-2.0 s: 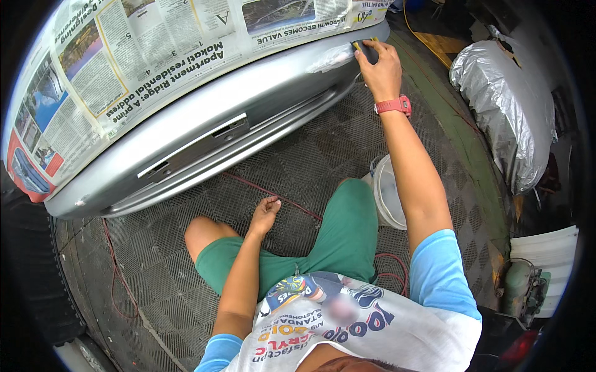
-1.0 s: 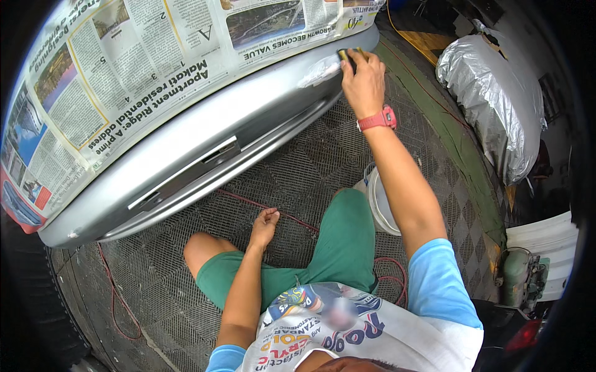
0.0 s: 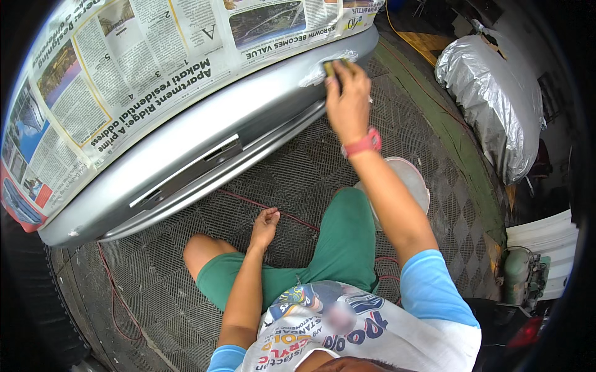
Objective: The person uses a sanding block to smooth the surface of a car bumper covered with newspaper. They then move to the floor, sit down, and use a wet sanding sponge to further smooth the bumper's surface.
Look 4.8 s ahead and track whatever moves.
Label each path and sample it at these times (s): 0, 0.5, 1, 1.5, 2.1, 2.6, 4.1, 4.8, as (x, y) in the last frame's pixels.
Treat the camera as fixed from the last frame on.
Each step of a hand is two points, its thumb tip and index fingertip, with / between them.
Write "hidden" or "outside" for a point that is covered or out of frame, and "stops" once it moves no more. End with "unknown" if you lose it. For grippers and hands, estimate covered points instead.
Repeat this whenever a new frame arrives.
yellow sanding block wrapped in dark sandpaper: (336, 68) (349, 64) (335, 80) (338, 60) (323, 77) (354, 61) hidden hidden
bunch of wet sandpaper scraps: hidden hidden hidden hidden hidden hidden (371, 222) (391, 195)
left hand: (278, 213)/(276, 210) (276, 214)/(273, 211) (277, 218)/(274, 215) (273, 220)/(271, 217) (273, 221)/(270, 219) (272, 220)/(265, 211) (261, 124)/(238, 79) (260, 123)/(242, 78)
right hand: (331, 78)/(337, 63) (343, 72)/(351, 62) (323, 83)/(339, 77) (332, 71)/(335, 57) (315, 90)/(322, 74) (346, 66)/(355, 56) (368, 209)/(368, 201) (406, 174)/(390, 179)

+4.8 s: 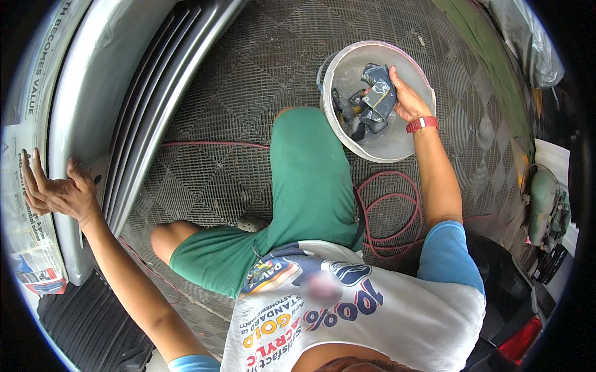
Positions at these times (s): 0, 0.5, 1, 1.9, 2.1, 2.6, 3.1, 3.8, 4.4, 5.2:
yellow sanding block wrapped in dark sandpaper: hidden hidden hidden hidden hidden hidden hidden (353, 88) (369, 72) (195, 142)
bunch of wet sandpaper scraps: (376, 97) (363, 119) (378, 102) (372, 100) (370, 103) (361, 106) (364, 115) stops
left hand: (71, 162)/(34, 146) (71, 162)/(35, 146) (70, 161)/(35, 147) (70, 159)/(34, 147) (70, 160)/(35, 145) (69, 157)/(35, 147) (67, 163)/(32, 151) (68, 155)/(36, 141) (69, 152)/(36, 139) (181, 150)/(186, 142)
right hand: (393, 65)/(371, 72) (360, 104)/(360, 85) (348, 115)/(349, 106) (372, 72)/(374, 83) (375, 68)/(366, 83) (368, 86)/(372, 76) (343, 109)/(333, 86) (359, 96)/(350, 79) (386, 70)/(377, 74) (207, 168)/(196, 148)

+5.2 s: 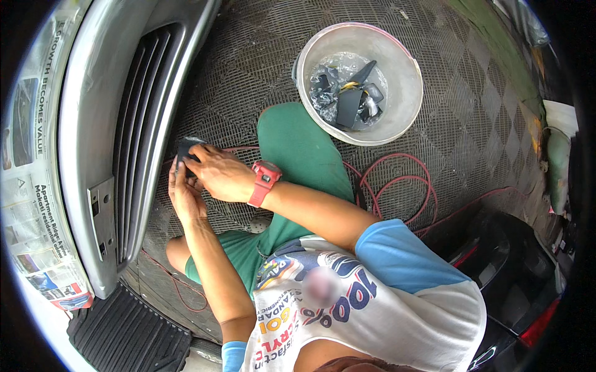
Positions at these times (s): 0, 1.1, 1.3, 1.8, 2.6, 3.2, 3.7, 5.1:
yellow sanding block wrapped in dark sandpaper: (190, 153) (221, 175) (221, 171) (219, 172) (202, 187) (205, 182) (232, 85) (105, 10)
dark gray sandpaper strip: hidden (375, 60) (385, 44) (381, 47) (207, 176) (220, 186) (237, 84) (111, 10)
left hand: (179, 162)/(183, 154) (216, 186)/(211, 173) (217, 182)/(211, 169) (215, 183)/(210, 169) (199, 190)/(198, 175) (197, 188)/(192, 176) (203, 176)/(207, 170) (210, 168)/(212, 163)
right hand: (203, 175)/(190, 159) (382, 69)/(381, 53) (382, 54)/(388, 41) (392, 37)/(398, 24) (205, 188)/(202, 163) (204, 199)/(204, 177) (227, 95)/(233, 78) (107, 19)/(107, 0)

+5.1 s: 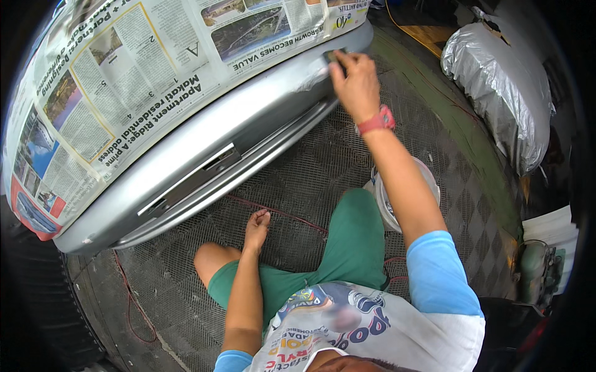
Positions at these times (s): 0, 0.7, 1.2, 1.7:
yellow sanding block wrapped in dark sandpaper: (335, 59) (337, 63) (321, 85) (344, 69)
dark gray sandpaper strip: (338, 63) (339, 70) (314, 97) (336, 80)
right hand: (334, 66)/(338, 54) (330, 72)/(340, 60) (311, 93)/(327, 84) (337, 71)/(351, 67)

